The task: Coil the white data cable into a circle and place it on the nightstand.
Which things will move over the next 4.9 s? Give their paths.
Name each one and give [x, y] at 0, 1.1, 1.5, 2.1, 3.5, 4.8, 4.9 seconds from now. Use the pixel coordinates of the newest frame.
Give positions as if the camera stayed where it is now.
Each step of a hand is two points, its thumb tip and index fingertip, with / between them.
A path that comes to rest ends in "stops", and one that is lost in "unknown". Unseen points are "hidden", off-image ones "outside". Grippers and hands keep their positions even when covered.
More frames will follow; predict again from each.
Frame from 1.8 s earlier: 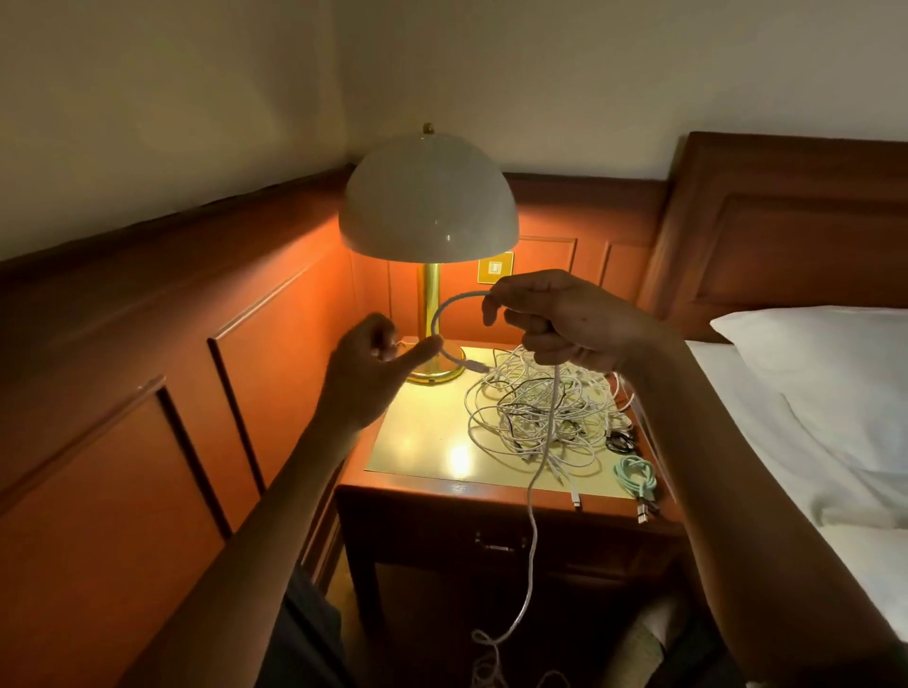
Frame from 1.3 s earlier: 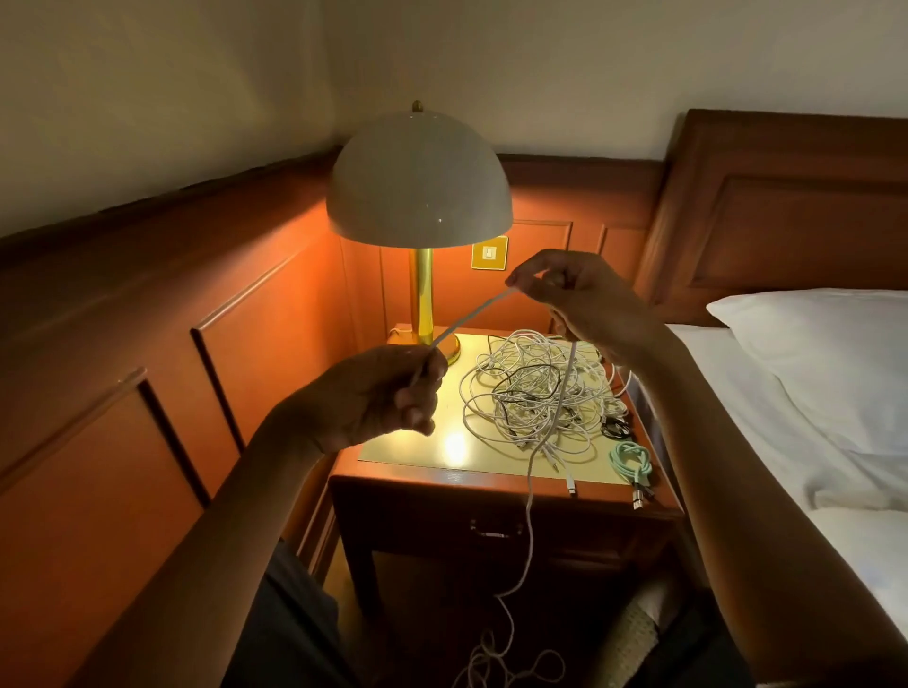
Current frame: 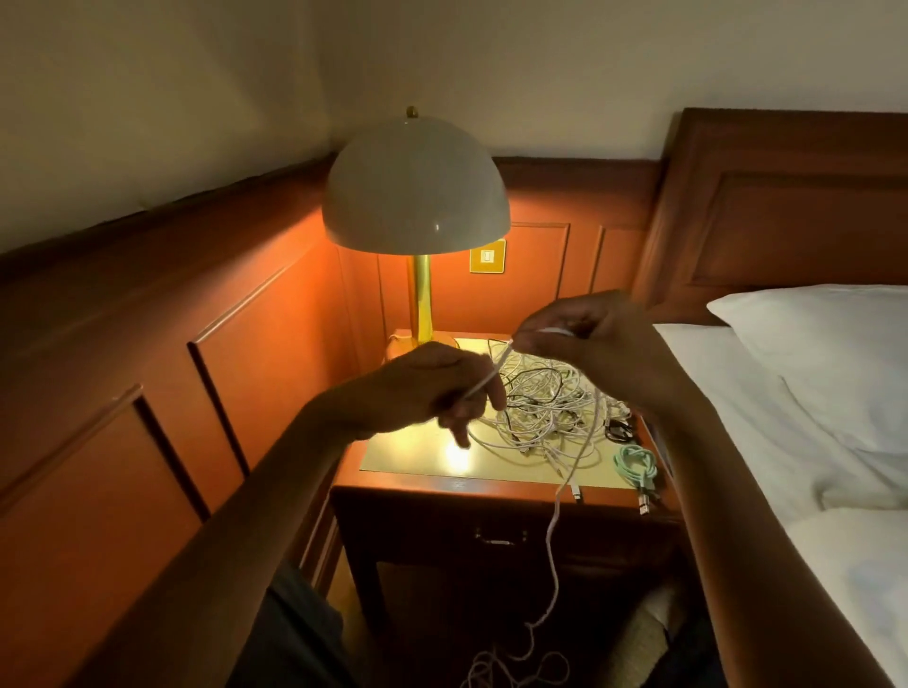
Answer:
white data cable: [590, 423] [501, 366] [460, 349] [482, 341] [487, 446] [467, 359] [463, 361]
left hand: [487, 364]/[502, 407] [482, 345]/[489, 351] [439, 292]/[461, 284] [468, 302]/[494, 301] [505, 417]/[510, 453] [466, 335]/[481, 351] [452, 332]/[475, 352]
right hand: [520, 338]/[516, 335] [512, 360]/[509, 371] [479, 396]/[461, 405] [497, 399]/[479, 406] [518, 419]/[523, 415] [473, 426]/[459, 439] [469, 435]/[452, 441]

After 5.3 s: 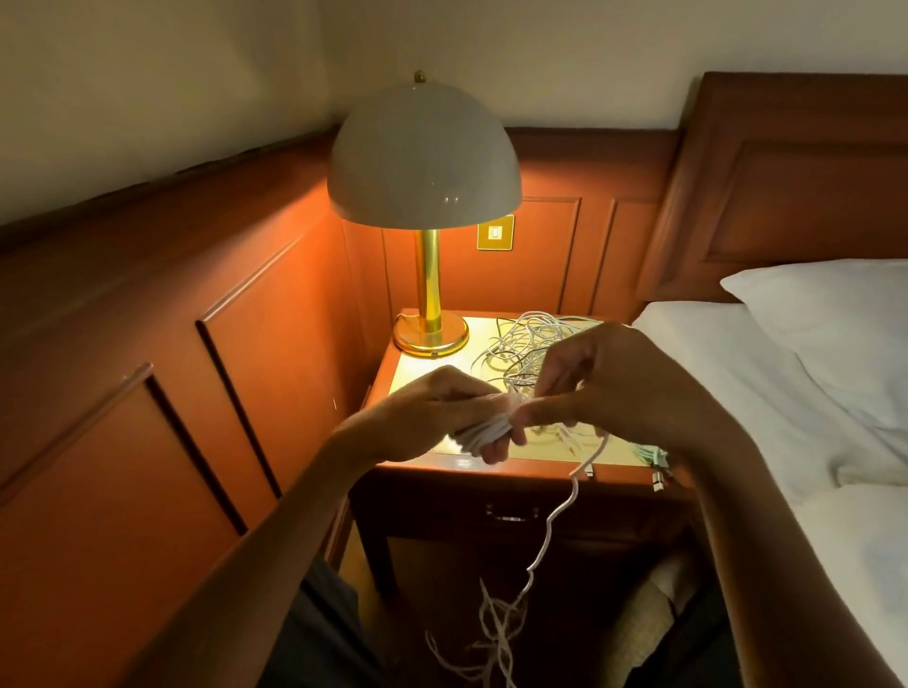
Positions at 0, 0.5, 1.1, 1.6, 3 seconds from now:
white data cable: [487, 431] [460, 317] [467, 393] [475, 320] [458, 339]
left hand: [504, 398]/[507, 434] [458, 287]/[474, 300] [472, 356]/[519, 377] [453, 280]/[487, 267] [475, 351]/[467, 344]
right hand: [511, 418]/[537, 408] [475, 409]/[460, 429] [513, 366]/[508, 384] [490, 366]/[473, 374] [463, 414]/[463, 430]

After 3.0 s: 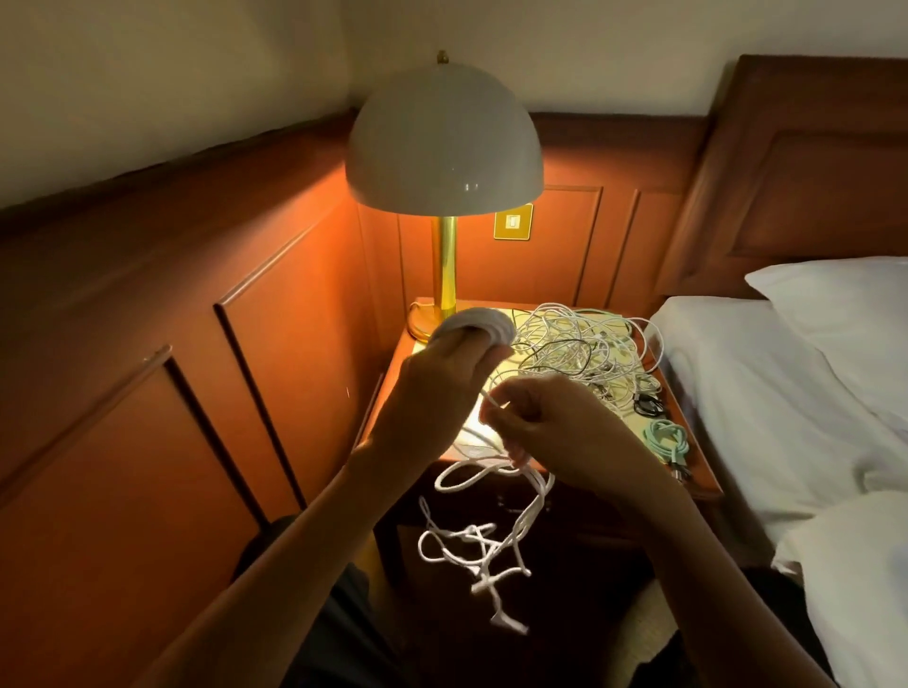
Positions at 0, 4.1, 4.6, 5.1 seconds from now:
white data cable: [480, 329] [428, 291] [407, 382] [432, 296]
right hand: [483, 407]/[483, 423] [472, 375]/[472, 392] [476, 388]/[477, 403] [471, 380]/[457, 403]

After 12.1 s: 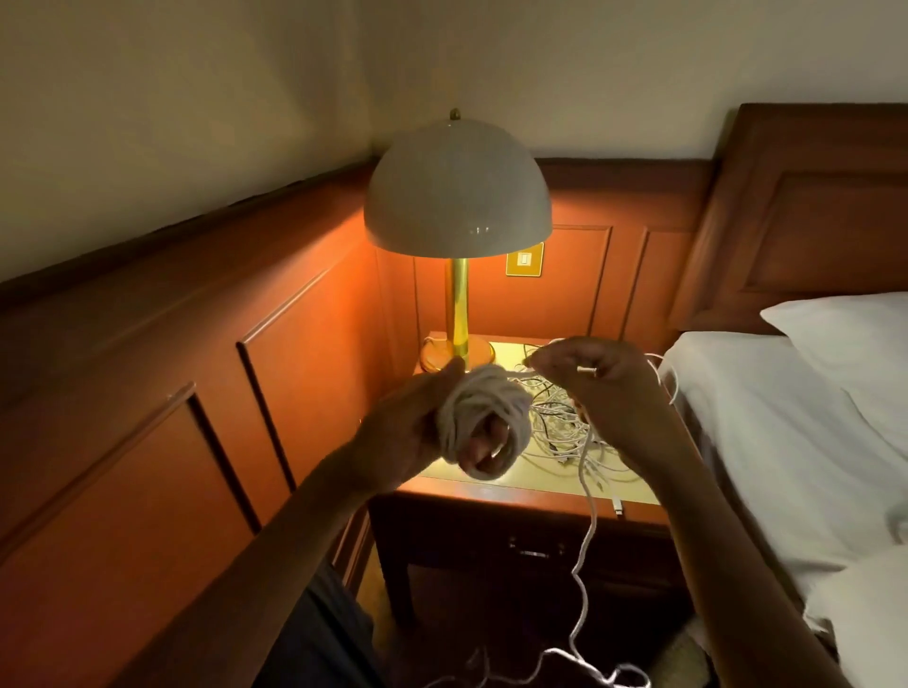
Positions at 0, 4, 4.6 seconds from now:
white data cable: [484, 420] [454, 347] [478, 428]
left hand: [470, 360]/[514, 402] [488, 366]/[475, 360] [480, 366]/[498, 410]
right hand: [537, 354]/[530, 359] [488, 430]/[480, 438] [481, 415]/[491, 419]

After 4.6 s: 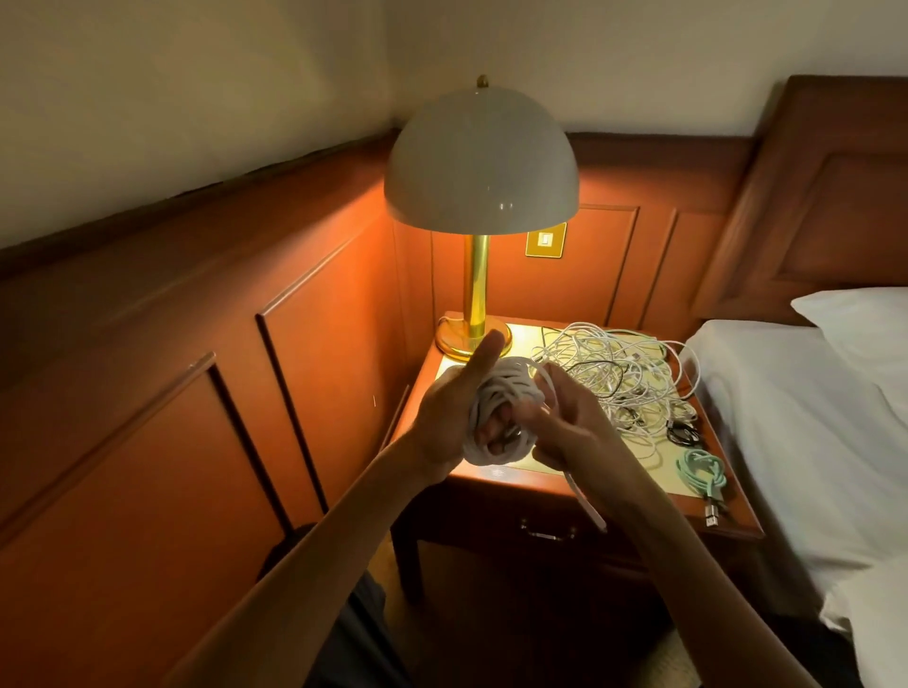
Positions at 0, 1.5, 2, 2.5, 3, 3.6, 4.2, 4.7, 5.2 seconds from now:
white data cable: [504, 409] [529, 402] [554, 407] [544, 464] [541, 425] [525, 427] [552, 411] [554, 404] [546, 425]
left hand: [510, 344]/[524, 392] [530, 367]/[524, 390] [569, 389]/[555, 380] [560, 436]/[553, 448] [551, 387]/[542, 399] [549, 396]/[530, 415] [566, 374]/[549, 387] [566, 361]/[557, 372] [552, 387]/[562, 403]
right hand: [508, 395]/[515, 401] [534, 376]/[537, 408] [561, 388]/[554, 407] [646, 404]/[626, 410] [544, 416]/[539, 378] [538, 421]/[528, 412] [554, 426]/[572, 377] [577, 388]/[574, 358] [665, 325]/[644, 323]

